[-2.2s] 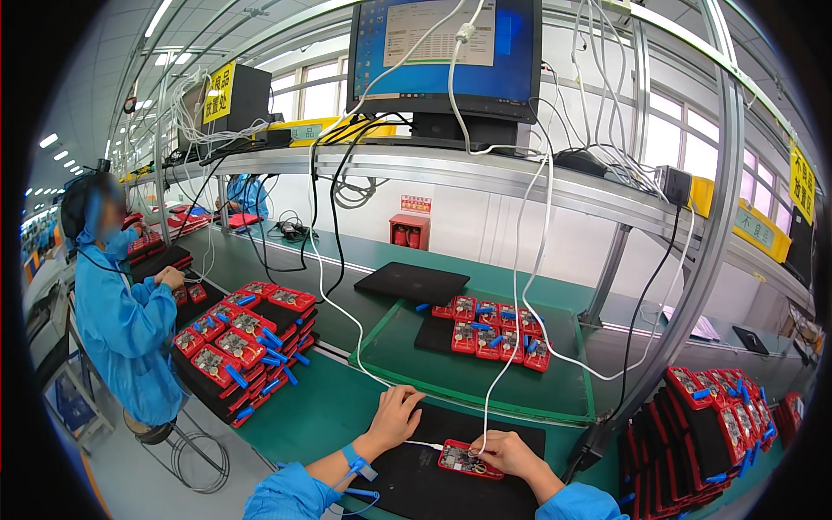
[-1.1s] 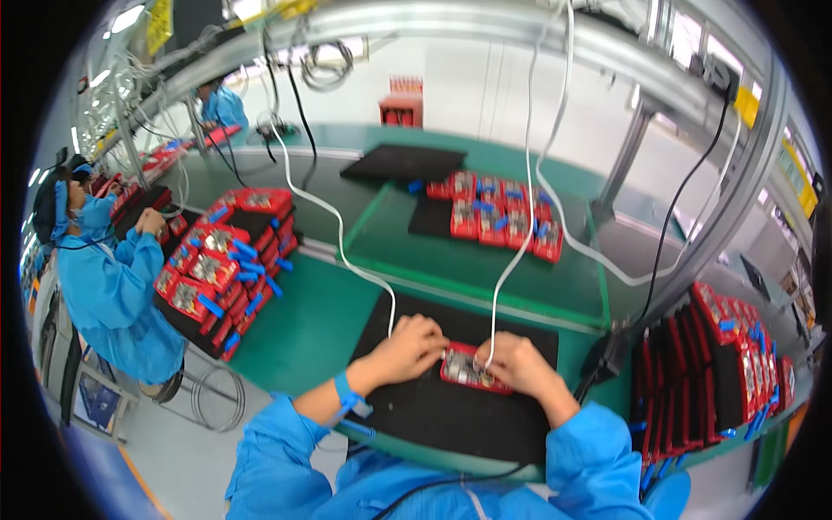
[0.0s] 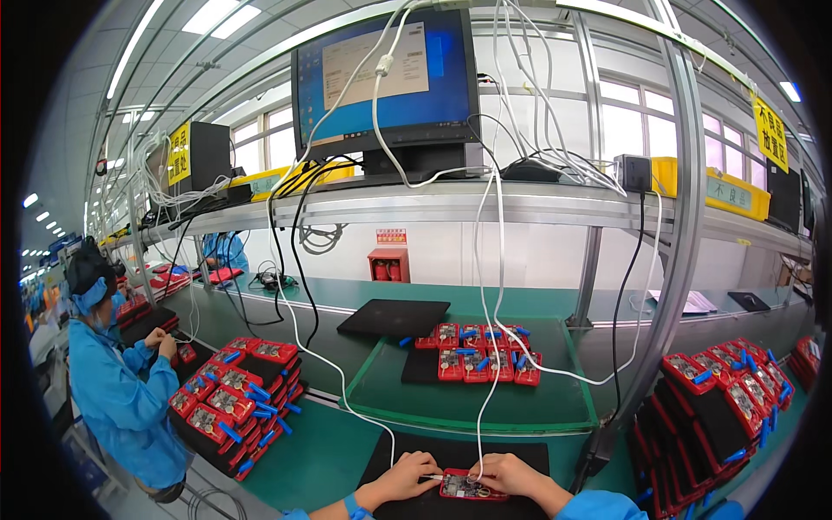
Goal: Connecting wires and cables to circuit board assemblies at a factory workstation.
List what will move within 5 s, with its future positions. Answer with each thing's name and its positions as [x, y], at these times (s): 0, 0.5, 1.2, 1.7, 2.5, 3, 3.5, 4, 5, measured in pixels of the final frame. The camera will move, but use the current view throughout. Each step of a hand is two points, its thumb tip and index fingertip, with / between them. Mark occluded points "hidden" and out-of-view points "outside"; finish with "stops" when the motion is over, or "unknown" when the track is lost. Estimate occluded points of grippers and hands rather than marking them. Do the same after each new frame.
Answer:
red-cased circuit board assembly: [472, 486] [472, 488] [477, 486] [477, 486] [444, 421] [427, 355] [425, 356] [425, 360] [448, 360]
white USB cable: [433, 477] [435, 477] [439, 470] [428, 478] [414, 460] stops
white test probe cable: [480, 473] [479, 473] [500, 448] [503, 455] [537, 436] [533, 445] stops
left hand: [438, 484]/[442, 476] [438, 484]/[443, 476] [444, 476]/[445, 469] [434, 485]/[435, 477] [433, 439]/[460, 421] [421, 367]/[437, 359] [443, 381]/[431, 354] [407, 376]/[410, 363] [450, 369]/[450, 363]
right hand: [474, 481]/[469, 475] [473, 481]/[470, 476] [486, 455]/[483, 453] [489, 456]/[485, 457] [522, 435]/[521, 430] [516, 441]/[517, 438] stops

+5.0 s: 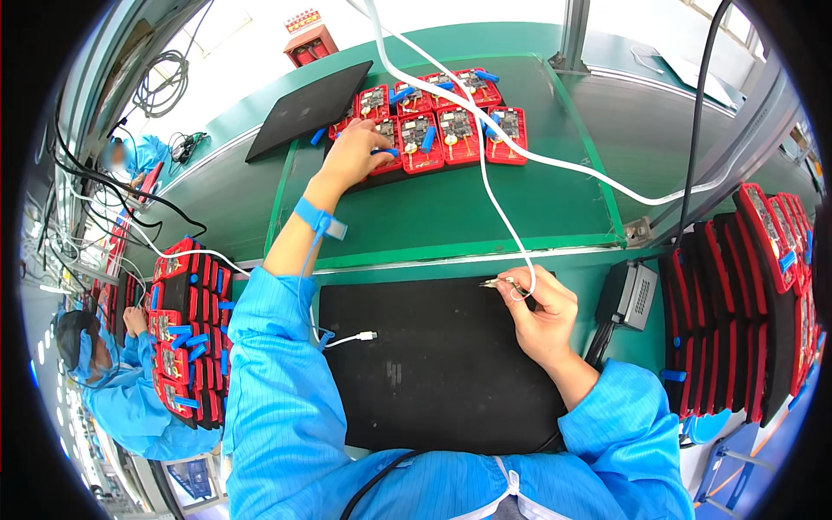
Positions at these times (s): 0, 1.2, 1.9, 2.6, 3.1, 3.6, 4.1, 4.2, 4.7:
red-cased circuit board assembly: [380, 147] [347, 158] [347, 158] [347, 158] [347, 158] hidden hidden hidden hidden
red-cased circuit board assembly: [174, 364] [174, 364] [174, 364] [174, 364] [174, 364] [174, 364] [174, 364] [176, 371] [181, 386]
white test probe cable: [525, 294] [537, 294] [534, 300] [563, 306] [560, 302] [551, 287] [562, 264] [546, 253] [546, 267]
black foam sheet: [307, 109] [307, 109] [299, 104] [409, 121] [407, 122] [346, 187] stops
left hand: [390, 157]/[388, 147] [522, 158]/[513, 131] [332, 105]/[327, 104] [526, 135]/[520, 130] [483, 164]/[483, 122] [315, 267]/[288, 240] [204, 347]/[197, 344] [196, 350]/[191, 347] [211, 363]/[190, 365]
right hand: [502, 284]/[503, 277] [510, 282]/[514, 273] [508, 289]/[511, 283] [533, 287]/[537, 280] [530, 284]/[533, 279] [526, 284]/[524, 279] [530, 269]/[525, 260] [527, 259]/[521, 250] [521, 270]/[518, 261]

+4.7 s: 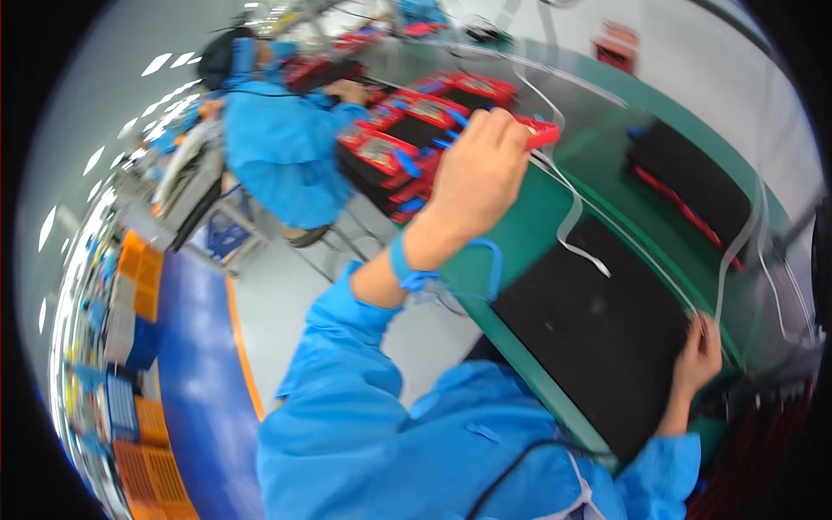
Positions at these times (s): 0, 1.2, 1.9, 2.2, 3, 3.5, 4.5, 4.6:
red-cased circuit board assembly: [517, 135] [623, 321] [629, 321] [627, 323] [625, 326] [626, 338] stops
white test probe cable: [709, 329] [656, 334] [654, 332] [653, 331] [654, 329] [662, 335] [642, 336] [641, 337]
left hand: [517, 157]/[520, 138] [590, 368]/[621, 337] [610, 330]/[626, 318] [621, 322]/[630, 316] [608, 322]/[639, 308] [602, 365]/[618, 310] [618, 328]/[620, 325] [618, 329]/[619, 325]
right hand: [696, 318]/[698, 311] [641, 327]/[646, 317] [640, 325]/[643, 314] [639, 324]/[642, 314] [641, 324]/[644, 313] [649, 330]/[650, 318] [635, 334]/[636, 324] [634, 333]/[636, 323]

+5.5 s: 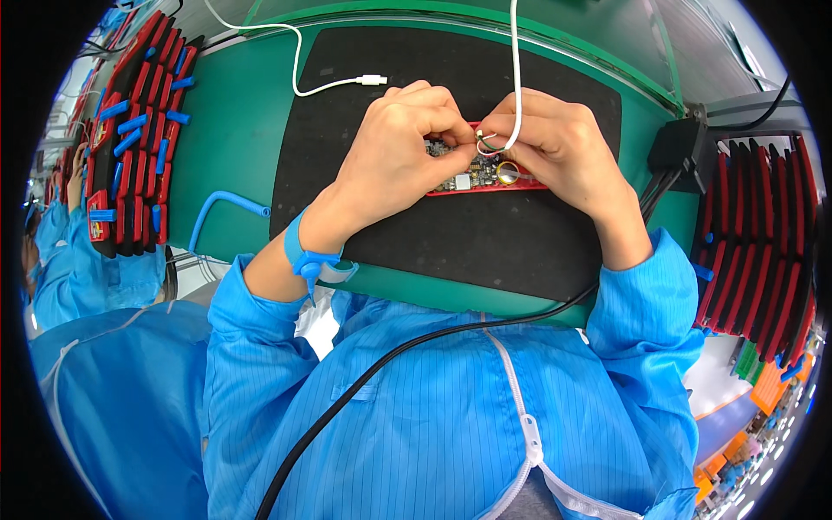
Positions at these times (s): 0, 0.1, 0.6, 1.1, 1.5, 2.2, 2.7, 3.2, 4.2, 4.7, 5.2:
white USB cable: [372, 79] [372, 79] [372, 79] [372, 79] [372, 79] [361, 92] [408, 153] [410, 150] [410, 156] stops
white test probe cable: [507, 146] [508, 146] [506, 146] [506, 153] [500, 151] [506, 150] [517, 154] [517, 151] [522, 152] [523, 155] [520, 161]
left hand: [467, 153]/[462, 148] [467, 153]/[462, 148] [467, 153]/[464, 147] [466, 154]/[464, 148] [458, 154]/[457, 148] [353, 100]/[354, 87] [389, 165]/[395, 146] [402, 165]/[400, 147] [404, 169]/[404, 150] stops
right hand: [493, 147]/[485, 128] [494, 146]/[484, 128] [493, 147]/[485, 129] [494, 148]/[486, 134] [490, 149]/[480, 131] [496, 150]/[487, 133] [502, 149]/[494, 136] [503, 150]/[495, 136] [503, 149]/[500, 135] [504, 150]/[499, 137] [504, 157]/[496, 143]

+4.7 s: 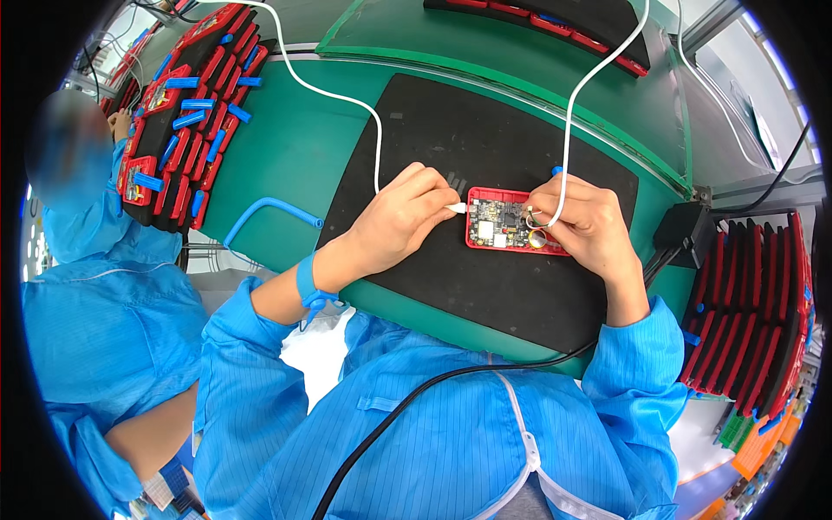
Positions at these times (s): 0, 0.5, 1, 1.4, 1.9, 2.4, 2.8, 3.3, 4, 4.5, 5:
white test probe cable: [550, 224] [546, 228] [545, 214] [535, 220] [541, 198] [544, 202] [540, 203] [540, 207] stops
left hand: [448, 216]/[454, 201] [448, 218]/[454, 202] [465, 187]/[469, 124] unknown
right hand: [535, 218]/[533, 206] [533, 223]/[530, 211] [537, 210]/[539, 202] [521, 225]/[515, 216] [533, 207]/[524, 196] [534, 209]/[525, 197] [530, 208]/[522, 196] [529, 214]/[522, 201] stops

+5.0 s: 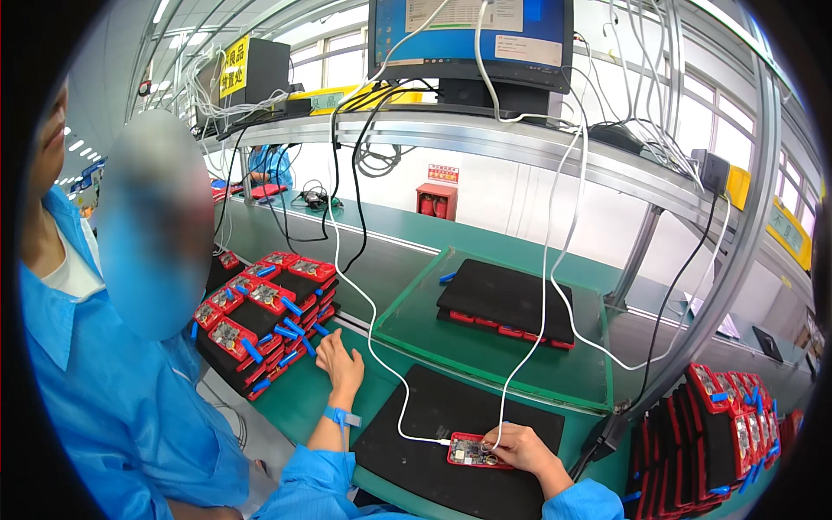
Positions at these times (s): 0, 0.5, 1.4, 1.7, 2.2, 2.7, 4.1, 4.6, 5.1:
red-cased circuit board assembly: [480, 452] [477, 450] [479, 452] [480, 451] [478, 450] [479, 452] [488, 454] [516, 282] [561, 296]
white test probe cable: [495, 446] [489, 444] [490, 444] [490, 444] [490, 441] [493, 448] [538, 418] [533, 423] [528, 434]
left hand: [353, 354]/[337, 330] [351, 355]/[336, 330] [350, 352]/[336, 330] [350, 354]/[336, 331] [350, 352]/[333, 327] [431, 428]/[440, 414] [469, 476]/[508, 430] [513, 290]/[540, 280] [557, 299]/[580, 299]
right hand: [489, 450]/[484, 443] [484, 448]/[480, 442] [484, 448]/[481, 442] [484, 448]/[481, 442] [483, 446]/[480, 440] [488, 449]/[487, 445] [529, 413]/[530, 407] [526, 415]/[530, 411] [520, 425]/[526, 417]

